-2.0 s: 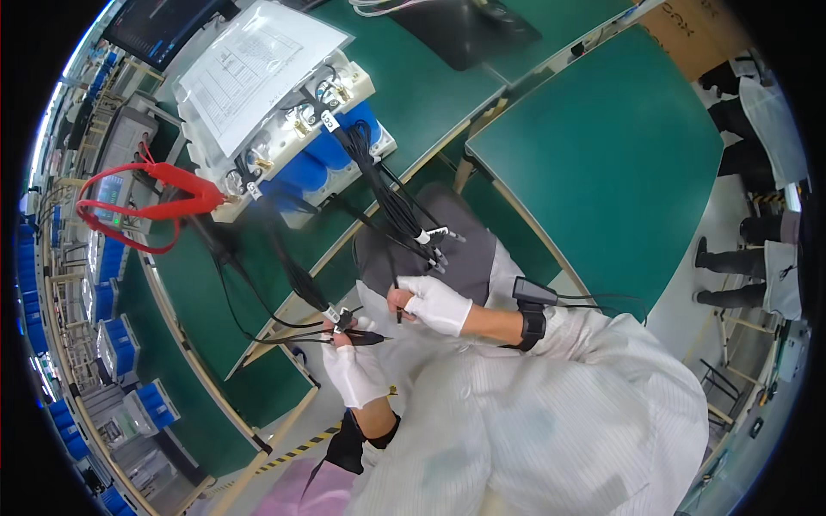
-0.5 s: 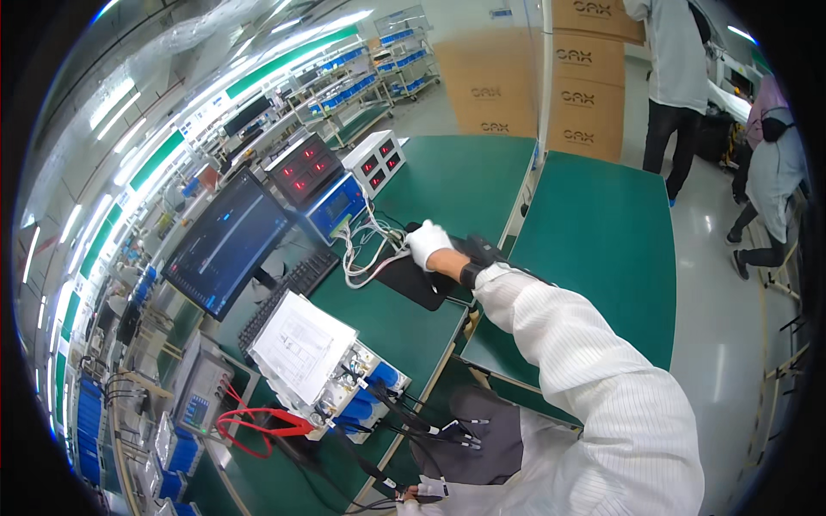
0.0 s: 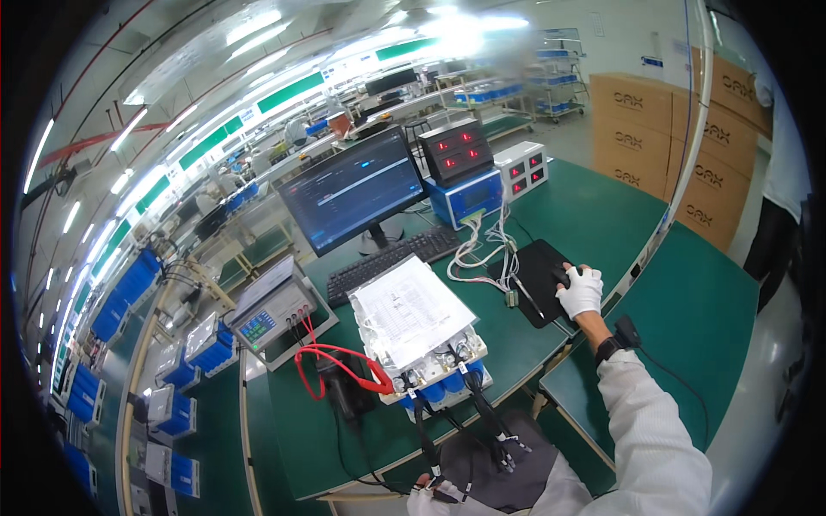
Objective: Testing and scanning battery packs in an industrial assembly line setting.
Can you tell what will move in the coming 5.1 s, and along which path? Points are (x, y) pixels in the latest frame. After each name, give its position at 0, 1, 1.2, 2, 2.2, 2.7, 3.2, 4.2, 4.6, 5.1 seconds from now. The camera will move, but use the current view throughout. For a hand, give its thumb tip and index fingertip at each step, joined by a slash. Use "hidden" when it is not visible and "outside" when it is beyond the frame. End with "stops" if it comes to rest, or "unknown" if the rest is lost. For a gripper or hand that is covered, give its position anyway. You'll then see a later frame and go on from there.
black test probe: (440, 495) (442, 498) (441, 498) (440, 506) (420, 514) hidden hidden hidden hidden hidden
black battery cable with connector: (469, 484) (469, 484) (469, 484) (478, 485) (480, 489) (463, 479) (462, 477) (484, 472) (486, 451) (484, 468)
left hand: (428, 485)/(430, 479) (429, 487)/(430, 480) (426, 488)/(429, 480) (421, 493)/(425, 489) (415, 498)/(403, 491) (458, 473)/(457, 478) (450, 475)/(447, 476) (456, 485)/(452, 483) (335, 453)/(333, 438) (335, 363)/(368, 363)
right hand: (562, 288)/(568, 266) (564, 285)/(566, 269) (568, 283)/(573, 264) (471, 494)/(471, 502) (481, 500)/(482, 500) (489, 497)/(470, 488) (488, 498)/(461, 484) (480, 482)/(480, 477) (488, 465)/(480, 457) (490, 469)/(479, 475)

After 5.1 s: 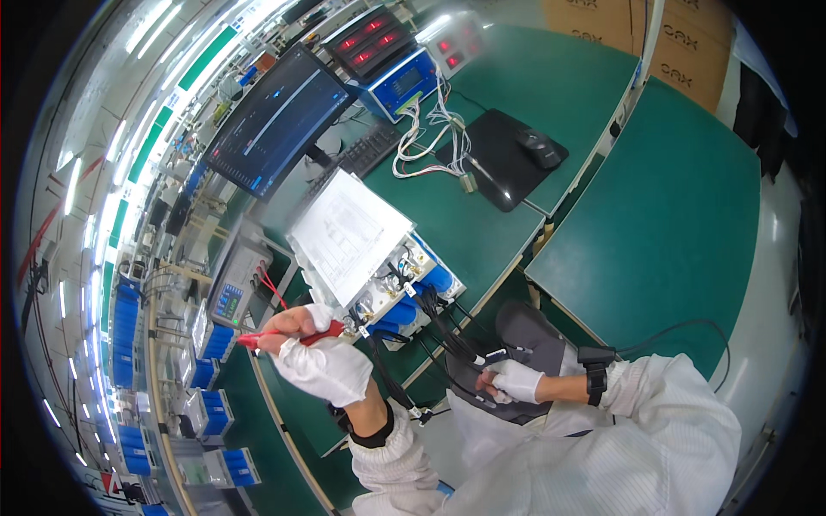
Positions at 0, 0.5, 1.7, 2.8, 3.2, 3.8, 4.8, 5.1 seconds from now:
red alligator clamp with leads: (320, 332) (341, 310) stops
black test probe: hidden hidden (416, 408) (454, 428) (450, 428) (445, 431) stops
black battery cable with connector: (484, 384) (483, 387) (482, 399) (476, 396) (477, 407) (481, 407) (481, 405) (472, 410)
left hand: (257, 339)/(296, 322) (300, 315)/(321, 295) (416, 402)/(408, 407) (433, 427)/(429, 410) (428, 426)/(430, 412) (419, 426)/(424, 420) (427, 419)/(434, 416) (424, 420)/(432, 420)
right hand: (492, 382)/(482, 390) (488, 380)/(483, 392) (485, 384)/(492, 399) (476, 400)/(481, 414) (475, 412)/(485, 421) (476, 402)/(478, 414) (477, 401)/(478, 413) (530, 295)/(526, 296)

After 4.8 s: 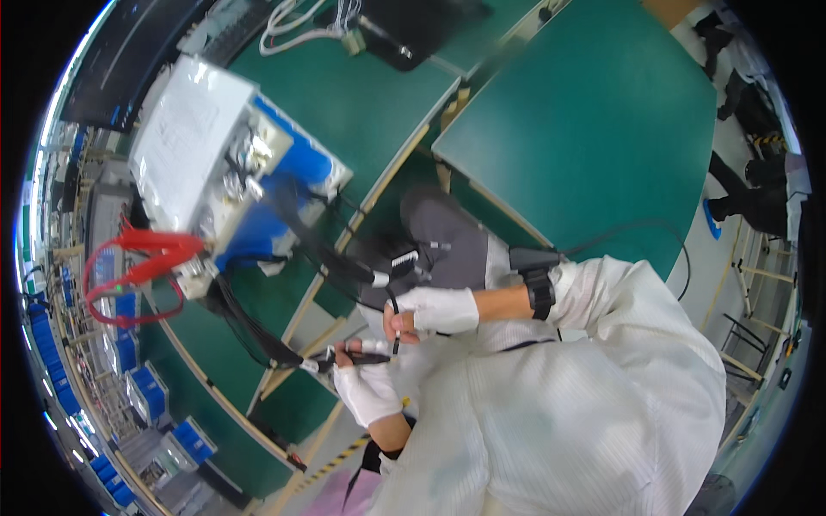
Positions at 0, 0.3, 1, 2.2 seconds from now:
black battery cable with connector: (398, 330) (388, 338) (388, 338) (414, 340)
left hand: (337, 353)/(346, 347) (336, 351)/(345, 349) (354, 340)/(356, 328) (350, 341)/(350, 332)
right hand: (392, 323)/(397, 336) (444, 178)/(438, 180) (441, 20)/outside (407, 312)/(414, 324)

